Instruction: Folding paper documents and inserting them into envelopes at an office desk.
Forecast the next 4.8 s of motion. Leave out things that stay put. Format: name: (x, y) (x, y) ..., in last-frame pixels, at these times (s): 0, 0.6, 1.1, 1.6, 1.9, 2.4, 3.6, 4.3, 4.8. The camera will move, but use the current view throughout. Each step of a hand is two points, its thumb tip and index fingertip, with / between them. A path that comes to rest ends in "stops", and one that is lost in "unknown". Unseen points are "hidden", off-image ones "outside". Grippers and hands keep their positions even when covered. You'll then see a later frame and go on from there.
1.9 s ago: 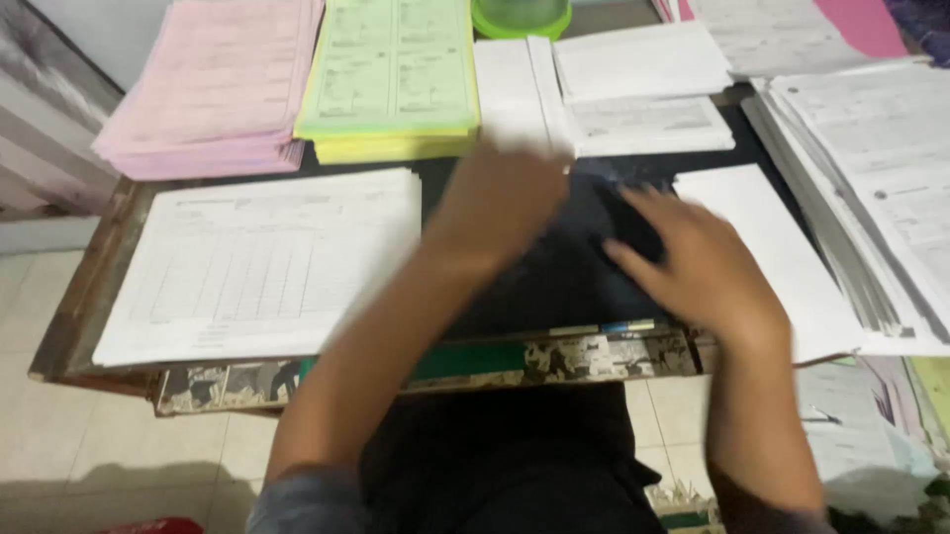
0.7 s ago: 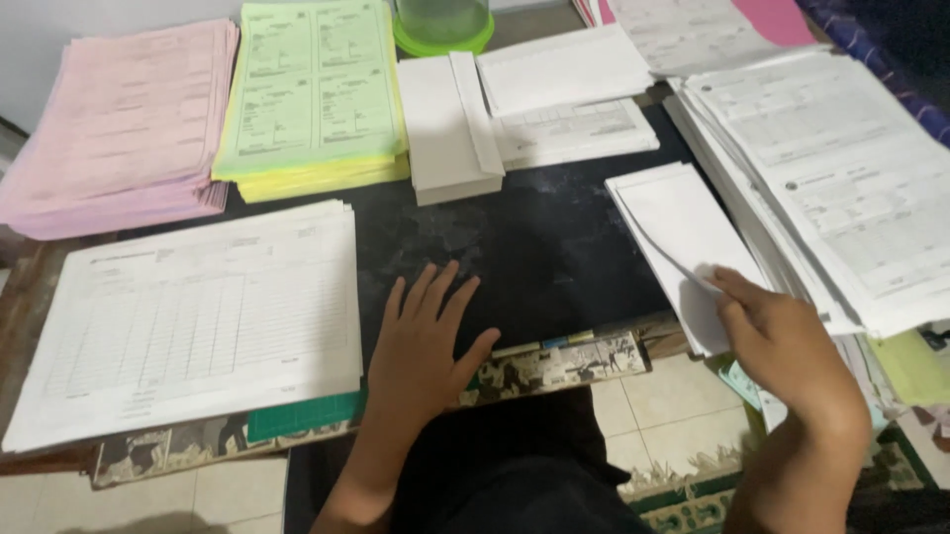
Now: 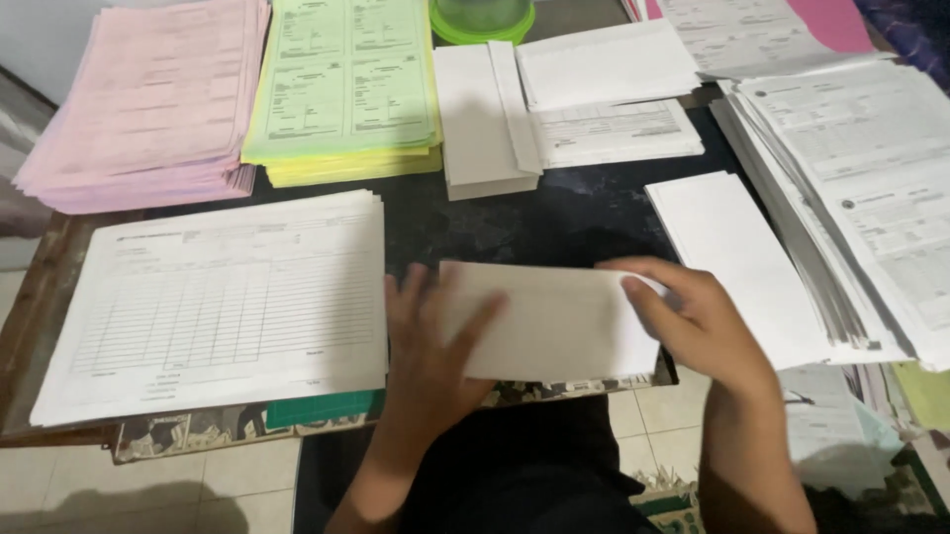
white envelope: (549, 322) (527, 273) (529, 303) (533, 308) (529, 301) (540, 297) stops
folded printed form: (615, 131) (615, 131) (615, 131) (615, 131) (615, 131) (615, 131) (615, 131) (610, 129) (627, 112)
left hand: (507, 348)/(508, 300) (515, 331)/(492, 288) (488, 351)/(484, 294) (486, 358)/(475, 274) (522, 371)/(480, 274) (516, 313)/(475, 254) (522, 319)/(485, 258) (516, 317)/(482, 274) (521, 327)/(483, 275)
right hand: (634, 286)/(605, 268) (585, 274)/(579, 257) (562, 342)/(563, 318) (539, 344)/(543, 325) (536, 323)/(538, 292) (598, 316)/(609, 255) (624, 200)/(612, 154) (636, 153)/(631, 135) (670, 92)/(708, 108)

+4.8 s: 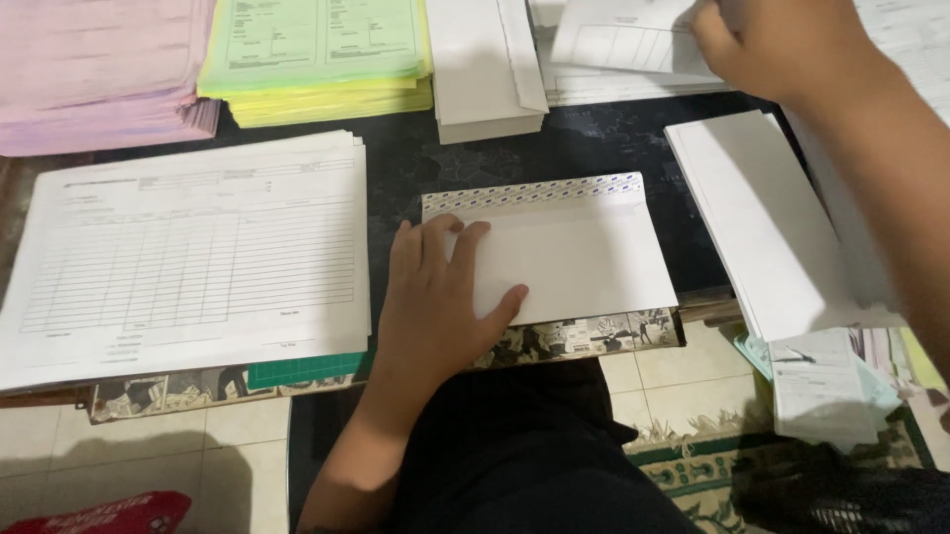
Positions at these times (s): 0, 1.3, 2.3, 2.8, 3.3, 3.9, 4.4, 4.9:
white envelope: (546, 255) (552, 278) (556, 278) (550, 288) (546, 286) (550, 282) stops
folded printed form: (653, 36) (582, 190) (582, 188) (572, 208) (565, 209) (553, 210) (539, 217) (530, 214)
left hand: (522, 286)/(480, 228) (553, 291)/(474, 247) (526, 254)/(489, 247) (515, 256)/(489, 258) (500, 259)/(499, 252) stops
right hand: (708, 8)/(753, 28) (539, 181)/(578, 163) (543, 180)/(569, 163) (528, 195)/(548, 169) (516, 208)/(542, 169) (505, 228)/(521, 174) (509, 230)/(501, 178) (517, 232)/(500, 182)

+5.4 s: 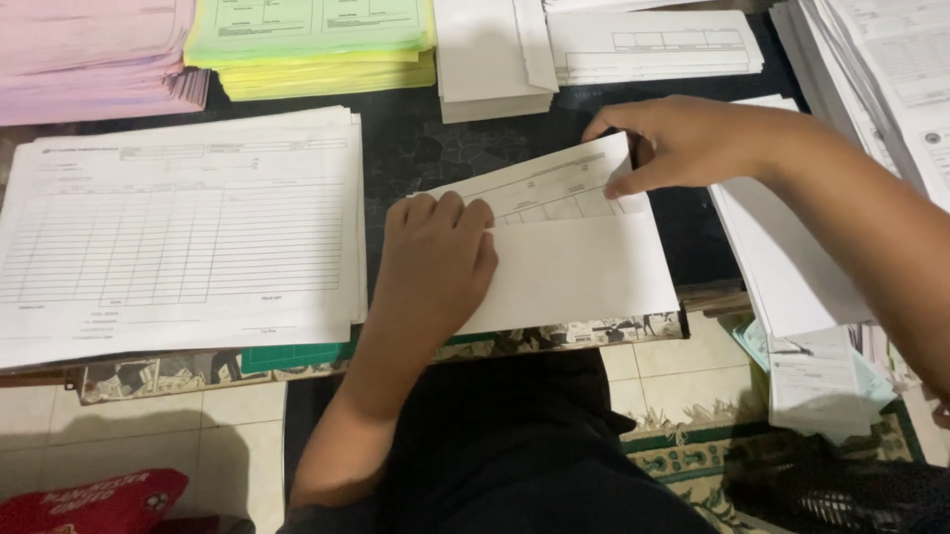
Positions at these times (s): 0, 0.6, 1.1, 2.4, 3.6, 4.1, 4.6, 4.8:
white envelope: (542, 267) (562, 272) (553, 267) (540, 282) (548, 254) (550, 243) (532, 265) (536, 271)
folded printed form: (534, 200) (532, 199) (540, 204) (536, 240) hidden (545, 227) hidden hidden
left hand: (485, 235)/(484, 227) (542, 263)/(558, 226) (559, 235)/(556, 226) (517, 260)/(510, 253) (485, 241)/(483, 237) (476, 232)/(465, 234) (470, 233)/(461, 232) (466, 234)/(460, 241)
right hand: (608, 195)/(586, 139) (615, 168)/(620, 163) (620, 187)/(600, 177) (581, 282)/(580, 228) (606, 250)/(599, 222) (606, 252)/(625, 244) (597, 261)/(598, 234) (602, 257)/(593, 232)

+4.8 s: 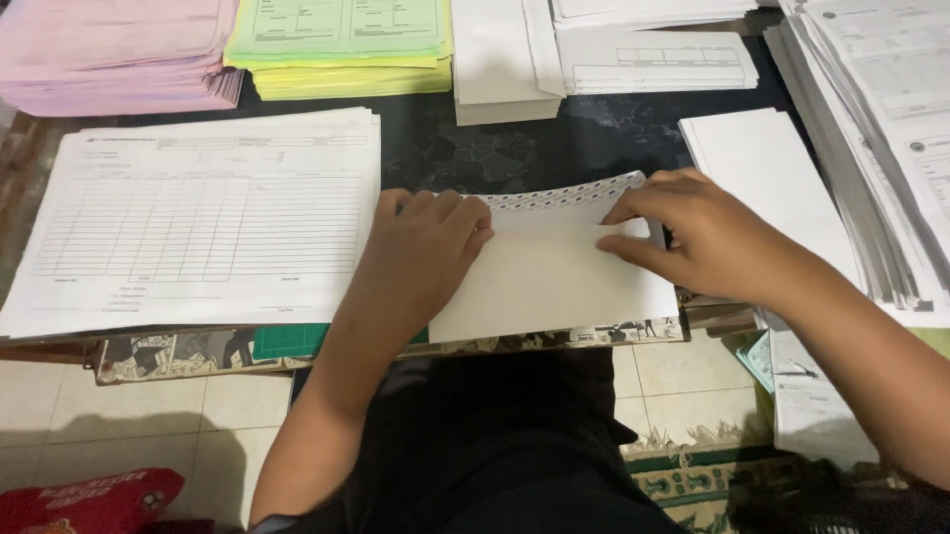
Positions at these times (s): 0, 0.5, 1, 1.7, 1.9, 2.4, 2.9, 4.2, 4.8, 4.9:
white envelope: (546, 264) (547, 272) (545, 271) (539, 266) (540, 259) (545, 257) (546, 255) (539, 295) (538, 312) (534, 311)
left hand: (481, 228)/(476, 234) (489, 242)/(471, 243) (487, 237)/(471, 245) (481, 238)/(469, 232) (482, 242)/(474, 223) (476, 242)/(479, 223) (479, 243)/(488, 180) (554, 243)/(523, 180) (558, 258)/(549, 203) (560, 267)/(553, 204)
right hand: (608, 252)/(600, 230) (612, 251)/(597, 233) (613, 250)/(599, 231) (613, 247)/(606, 236) (614, 247)/(599, 227) (630, 248)/(600, 219) (629, 245)/(603, 155) (629, 336)/(585, 290) (589, 282)/(577, 271) (595, 277)/(572, 278)

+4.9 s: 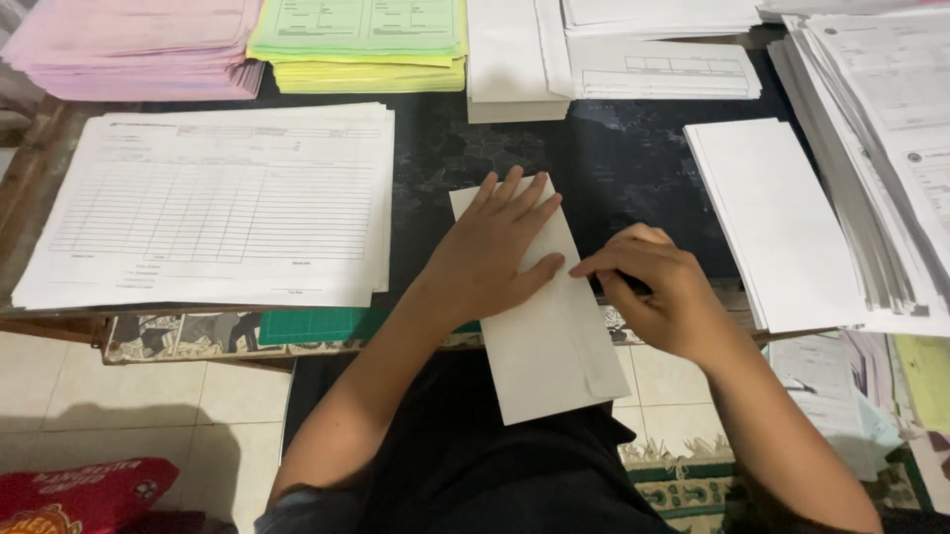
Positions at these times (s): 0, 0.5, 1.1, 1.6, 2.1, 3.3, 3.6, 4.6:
white envelope: (537, 300) (576, 233) outside (519, 12) (512, 31) (510, 31) (522, 35) (522, 35)
white envelope: (773, 221) (773, 221) (773, 221) (773, 221) (773, 221) (773, 221) (773, 221) (775, 246)
left hand: (563, 261)/(558, 201) (558, 243)/(540, 153) outside (470, 35)/(475, 42) (471, 55)/(465, 75) (496, 108)/(445, 101) (493, 73)/(453, 72) (598, 278)/(590, 208)
right hand: (597, 270)/(574, 270) (631, 239)/(606, 229) outside (562, 17)/outside (548, 40)/(551, 21) (518, 106)/(537, 39) (536, 123)/(563, 41) (749, 359)/(784, 275)

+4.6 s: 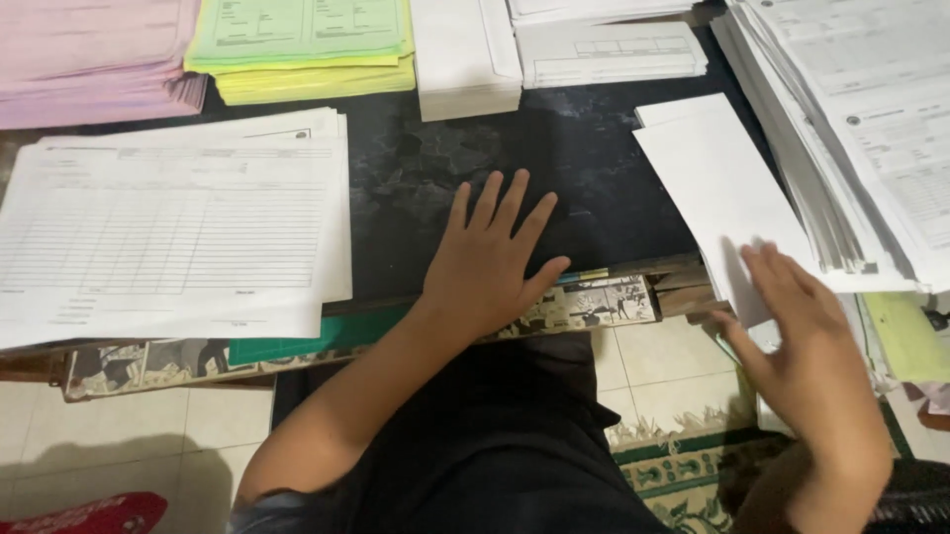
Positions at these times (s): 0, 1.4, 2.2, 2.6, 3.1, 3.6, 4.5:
white envelope: (724, 215) (535, 231) (530, 234) (530, 233) (537, 223) stops
left hand: (566, 263)/(553, 195) (524, 239)/(522, 225) (541, 242)/(536, 210) (548, 259)/(546, 200) (545, 262)/(527, 183) (544, 263)/(523, 183) (545, 260)/(518, 186)
right hand: (718, 330)/(744, 244) (597, 197)/(587, 166) (557, 251)/(555, 192) (555, 256)/(561, 223) (582, 232)/(563, 197) (629, 87)/(613, 43) (614, 22)/(647, 42)

